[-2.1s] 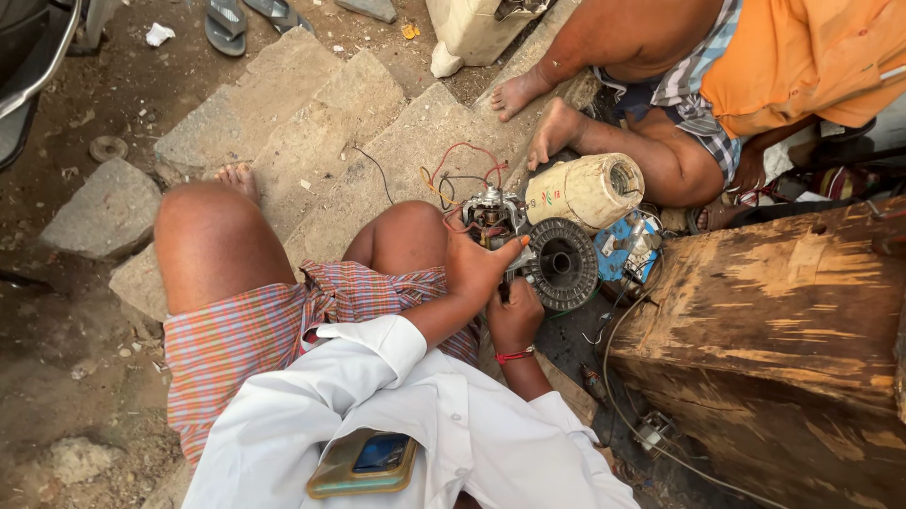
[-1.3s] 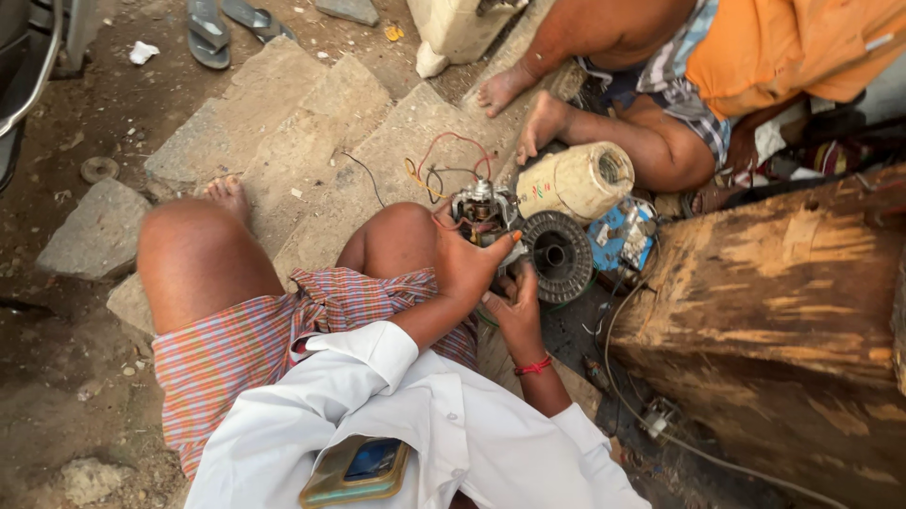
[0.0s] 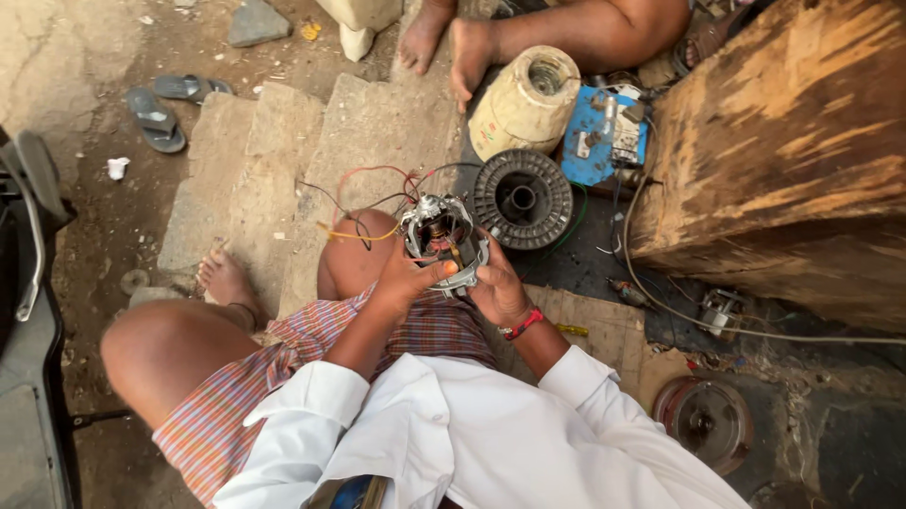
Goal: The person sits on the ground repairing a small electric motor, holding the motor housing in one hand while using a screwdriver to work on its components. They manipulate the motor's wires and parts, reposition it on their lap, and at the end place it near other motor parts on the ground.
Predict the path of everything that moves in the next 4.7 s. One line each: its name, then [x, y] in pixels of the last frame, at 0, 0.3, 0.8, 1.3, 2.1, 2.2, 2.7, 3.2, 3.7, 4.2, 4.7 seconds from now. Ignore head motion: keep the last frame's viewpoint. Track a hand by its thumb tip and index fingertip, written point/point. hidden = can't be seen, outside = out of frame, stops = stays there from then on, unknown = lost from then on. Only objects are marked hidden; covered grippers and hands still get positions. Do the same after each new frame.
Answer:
small electric motor with wires: [444, 243] [424, 244] [419, 241] [419, 240] [421, 239] [427, 239] [435, 241] [422, 231] [420, 230] [409, 230] [408, 230]
left hand: [453, 269]/[435, 228] [424, 256]/[421, 231] [419, 251]/[421, 231] [419, 250]/[419, 230] [420, 254]/[424, 227] [423, 257]/[421, 224] [436, 267]/[426, 224] [421, 247]/[422, 230] [420, 255]/[408, 218] [406, 246]/[406, 222] [396, 254]/[398, 223]
right hand: [483, 269]/[464, 224] [459, 273]/[465, 221] [454, 285]/[468, 275] [457, 283]/[470, 286] [459, 285]/[464, 282] [464, 282]/[465, 281] [472, 279]/[463, 287] [460, 274]/[470, 276] [454, 275]/[449, 278] [449, 274]/[460, 275] [462, 269]/[453, 280]

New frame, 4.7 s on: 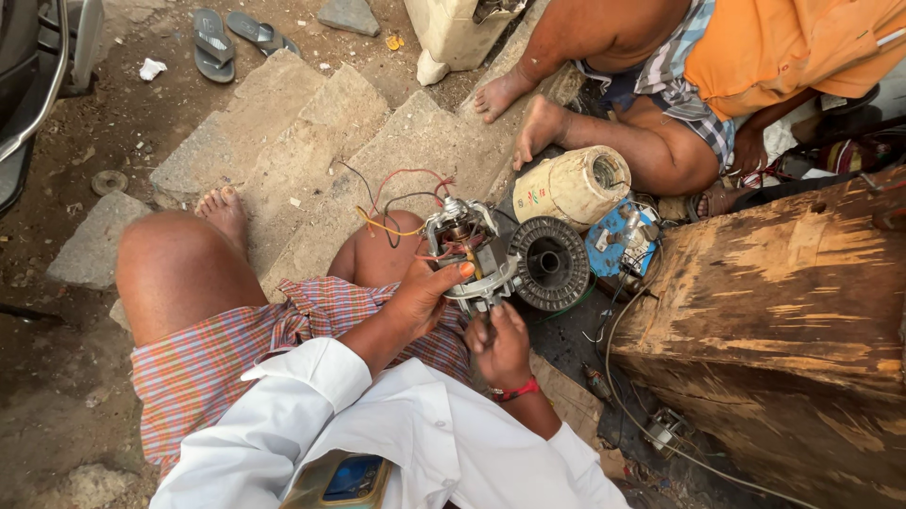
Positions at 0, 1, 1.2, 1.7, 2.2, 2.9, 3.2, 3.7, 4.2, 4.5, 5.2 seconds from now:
small electric motor with wires: [471, 252] [466, 261] [469, 263] [480, 272] [475, 266] [477, 271] [456, 271] [477, 292] [473, 283] [484, 297] [491, 310]
yellow-handled screwdriver: [547, 397] [547, 397] [547, 397] [547, 397] [547, 397] [547, 397] [547, 397] [541, 393] [547, 370] [572, 300] [563, 272]
left hand: [468, 268]/[470, 242] [465, 275]/[466, 247] [471, 277]/[472, 251] [478, 291]/[474, 252] [482, 285]/[471, 249] [475, 286]/[470, 256] [452, 280]/[446, 261] [478, 303]/[473, 280] [474, 287]/[472, 269] [490, 313]/[486, 283] [493, 335]/[498, 281]
right hand: [499, 305]/[484, 312] [478, 315]/[472, 319] [476, 318]/[486, 321] [496, 324]/[484, 327] [475, 318]/[481, 318] [493, 320]/[481, 329] [523, 336]/[511, 339] [542, 400]/[546, 382] [544, 368]/[542, 361] [589, 320]/[578, 307] [569, 282]/[569, 268]

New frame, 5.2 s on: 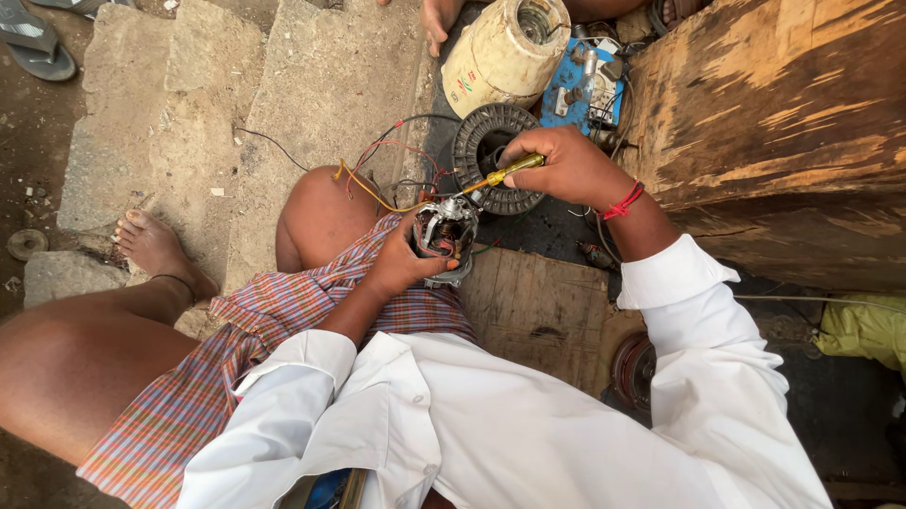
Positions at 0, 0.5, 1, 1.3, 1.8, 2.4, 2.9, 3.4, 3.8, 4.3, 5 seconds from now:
small electric motor with wires: [444, 239] [445, 239] [446, 240] [447, 241] [449, 242] [445, 241] [445, 241] [440, 237] [434, 234] [406, 212] [411, 211]
yellow-handled screwdriver: [498, 175] [495, 170] [494, 170] [489, 172] [488, 168] [478, 168] [473, 176] [482, 155] [526, 247] [465, 262] [457, 260]
left hand: [454, 265]/[442, 204] [454, 267]/[441, 209] [455, 268]/[439, 209] [456, 269]/[441, 212] [457, 269]/[443, 212] [455, 270]/[440, 213] [454, 268]/[438, 211] [449, 264]/[434, 209] [442, 254]/[428, 220] [398, 215]/[394, 199] [407, 215]/[405, 199]
right hand: [509, 183]/[505, 166] [504, 174]/[500, 159] [503, 173]/[499, 159] [501, 166]/[498, 155] [492, 158]/[496, 156] [489, 172]/[476, 161] [476, 168]/[488, 151] [492, 165]/[492, 144] [537, 259]/[533, 247] [444, 264]/[445, 257] [432, 260]/[444, 268]

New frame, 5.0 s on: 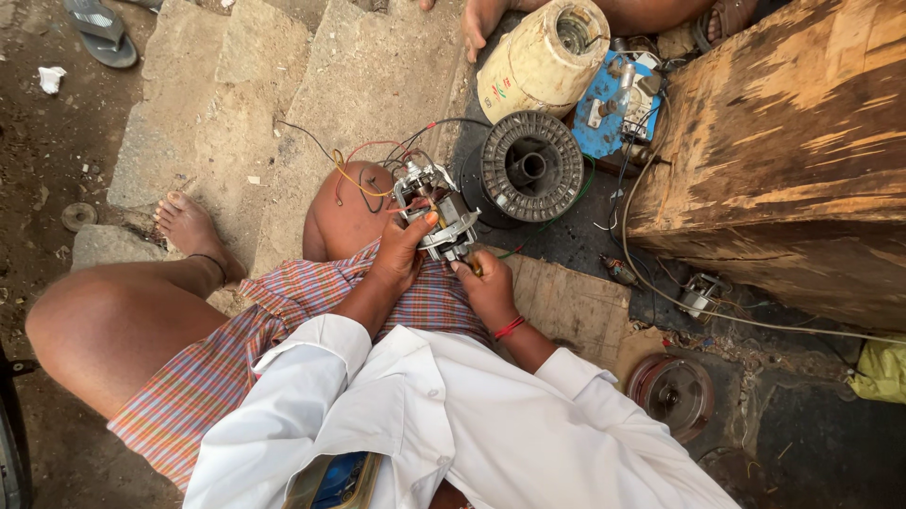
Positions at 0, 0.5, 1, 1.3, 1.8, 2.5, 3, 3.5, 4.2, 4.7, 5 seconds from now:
small electric motor with wires: [436, 212] [435, 209] [430, 202] [435, 204] [438, 202] [434, 171] [432, 174] [426, 176] [431, 180] [416, 177] [419, 181]
yellow-handled screwdriver: [477, 264] [483, 262] [484, 252] [473, 260] [478, 253] [472, 228] [476, 226] [475, 231] [472, 233] stops
left hand: [432, 216]/[432, 200] [430, 213]/[432, 198] [426, 204]/[425, 188] [435, 204]/[425, 187] [430, 204]/[430, 186] [439, 169]/[424, 152] [432, 175]/[421, 158] [428, 177]/[422, 164] [428, 183]/[419, 167] [407, 169]/[410, 160] [406, 180]/[413, 167]
right hand: [453, 262]/[464, 271] [459, 257]/[458, 263] [462, 251]/[461, 259] [464, 253]/[473, 255] [460, 246]/[467, 254] [464, 224]/[475, 227] [453, 222]/[465, 233] [452, 222]/[459, 225] [449, 225]/[458, 234] [446, 226]/[458, 224] [445, 229]/[456, 241]

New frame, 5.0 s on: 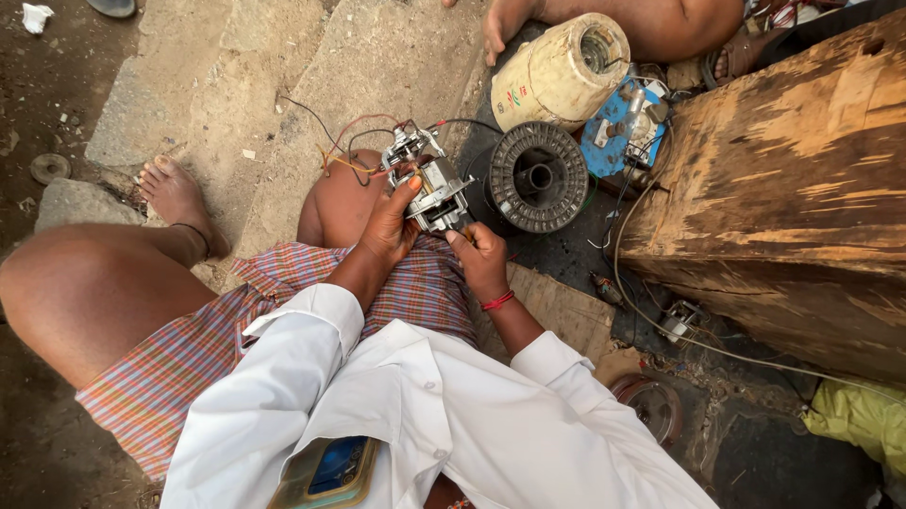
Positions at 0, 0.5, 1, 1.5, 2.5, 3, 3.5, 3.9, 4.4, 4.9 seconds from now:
small electric motor with wires: [428, 180] [435, 199] [427, 194] [424, 189] [410, 179] [408, 182] [422, 182] [428, 181] [429, 182] [424, 189]
yellow-handled screwdriver: [469, 238] [466, 268] [469, 259] [462, 255] [440, 237] [450, 253] [461, 248] [465, 239] [468, 241] [441, 250]
left hand: [416, 177]/[423, 165] [430, 207]/[434, 185] [422, 195]/[420, 178] [414, 184]/[418, 173] [395, 161]/[408, 160] [391, 167]/[409, 165] [419, 174]/[412, 161] [432, 171]/[427, 166] [434, 169]/[423, 163] [435, 178]/[413, 164]
right hand: [447, 231]/[456, 244] [458, 246]/[450, 249] [450, 249]/[460, 254] [445, 245]/[460, 254] [439, 230]/[456, 236] [444, 226]/[437, 239] [449, 237]/[459, 237] [449, 231]/[461, 237] [451, 231]/[463, 228] [443, 252]/[460, 253]

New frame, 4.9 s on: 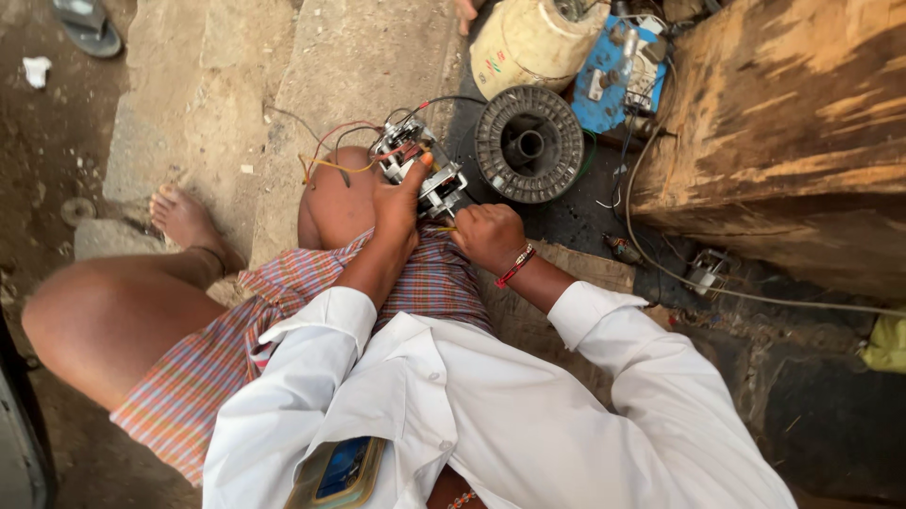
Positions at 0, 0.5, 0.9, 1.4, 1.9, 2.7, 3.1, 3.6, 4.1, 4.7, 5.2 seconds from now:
small electric motor with wires: [420, 170] [415, 176] [417, 182] [446, 202] [458, 207] [465, 214] [464, 215] [469, 212] [464, 213] stops
yellow-handled screwdriver: [447, 229] [460, 223] [459, 240] [525, 193] [503, 157] [509, 167] [480, 170] [570, 115] [483, 173] [518, 151] [516, 154]
left hand: [428, 156]/[405, 146] [406, 168]/[401, 153] [411, 180]/[410, 163] [457, 221]/[442, 180] [463, 232]/[449, 179] [470, 241]/[455, 175] [471, 241]/[455, 174] [473, 242]/[461, 183] [471, 236]/[463, 183] [463, 241]/[453, 181] [464, 240]/[456, 194]
right hand: [450, 231]/[467, 229] [437, 222]/[449, 235] [445, 232]/[444, 236] [522, 205]/[522, 194] [512, 168]/[514, 150] [514, 182]/[511, 163] [494, 182]/[497, 169] [571, 140]/[573, 125] [493, 192]/[500, 182] [534, 179]/[534, 174] [528, 175]/[527, 177]

